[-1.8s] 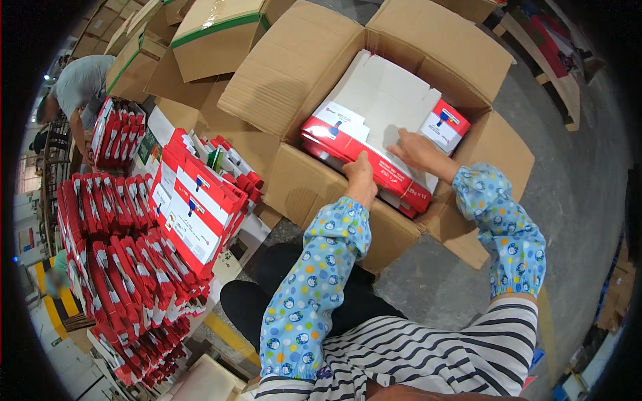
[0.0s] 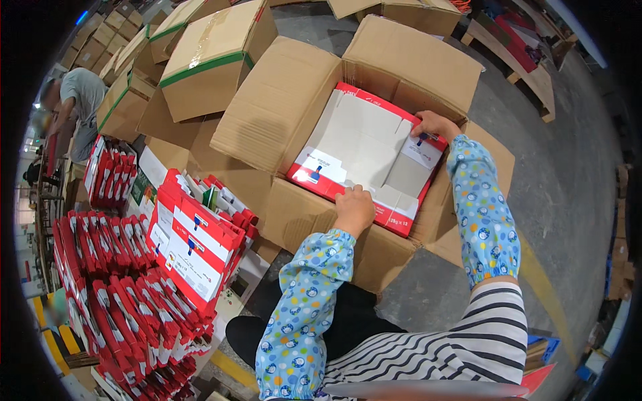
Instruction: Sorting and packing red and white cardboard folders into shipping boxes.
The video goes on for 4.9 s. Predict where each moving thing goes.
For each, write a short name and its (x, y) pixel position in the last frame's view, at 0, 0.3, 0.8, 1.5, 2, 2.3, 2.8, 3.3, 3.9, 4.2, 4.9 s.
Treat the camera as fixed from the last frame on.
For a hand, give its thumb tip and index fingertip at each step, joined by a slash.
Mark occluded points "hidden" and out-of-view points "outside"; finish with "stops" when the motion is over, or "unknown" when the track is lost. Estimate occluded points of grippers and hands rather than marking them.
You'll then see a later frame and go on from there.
flat red and white printed folder: (191, 246) (191, 246) (191, 246) (191, 246) (200, 244) (202, 244) (201, 245) (199, 248) (203, 254) stops
left hand: (370, 205)/(362, 199) (372, 207)/(365, 200) (370, 208)/(364, 201) (218, 258)/(203, 249) (197, 275)/(193, 282) (201, 267)/(204, 269) (198, 267)/(202, 266) (193, 269)/(197, 265) (200, 279)/(198, 273) stops
right hand: (414, 136)/(414, 122) (420, 128)/(422, 111) (406, 130)/(398, 116) (353, 125)/(349, 110) (220, 203)/(227, 186) (218, 213)/(224, 197) (220, 209)/(225, 200) (212, 218)/(220, 204) (209, 206)/(222, 203) (205, 213)/(217, 206) (197, 211)/(214, 190)

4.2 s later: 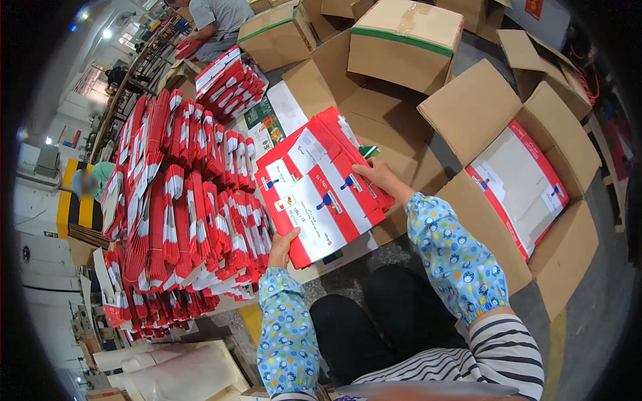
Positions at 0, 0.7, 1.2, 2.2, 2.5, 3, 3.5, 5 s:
flat red and white printed folder: (319, 207) (316, 206) (311, 210) (315, 212) (314, 223) (272, 267) (265, 281) (318, 323)
bundle of red and white printed folders: hidden (314, 145) (314, 146) (313, 146) (317, 149) (314, 175) hidden (377, 129)
left hand: (298, 229)/(293, 222) (300, 229)/(294, 221) (298, 231)/(292, 224) (292, 236)/(283, 227) (291, 253)/(279, 241) (262, 304)/(244, 292) (256, 326)/(233, 316) (283, 346)/(282, 332)
right hand: (353, 166)/(360, 167) (339, 161)/(359, 152) (331, 167)/(346, 148) (334, 154)/(355, 148) (343, 151)/(359, 151) (324, 157)/(344, 148) unknown

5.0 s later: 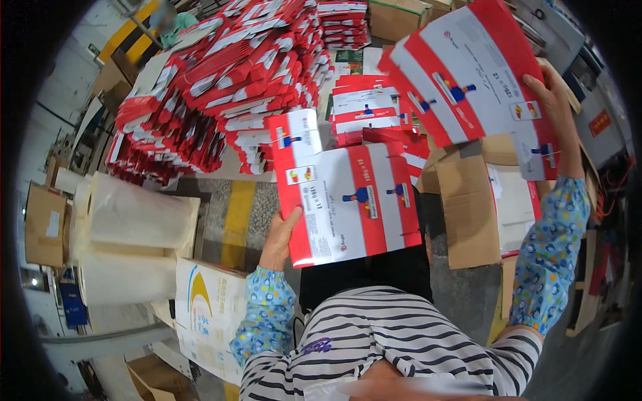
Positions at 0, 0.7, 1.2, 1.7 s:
bundle of red and white printed folders: (476, 85) (369, 227) (378, 231) (379, 224)
left hand: (298, 209)/(298, 201) (307, 211)/(318, 213) (329, 223)/(322, 210) (340, 202)/(332, 195)
right hand: (528, 77)/(527, 68) (346, 227)/(325, 220) (437, 198)/(452, 188) (427, 200)/(428, 198)

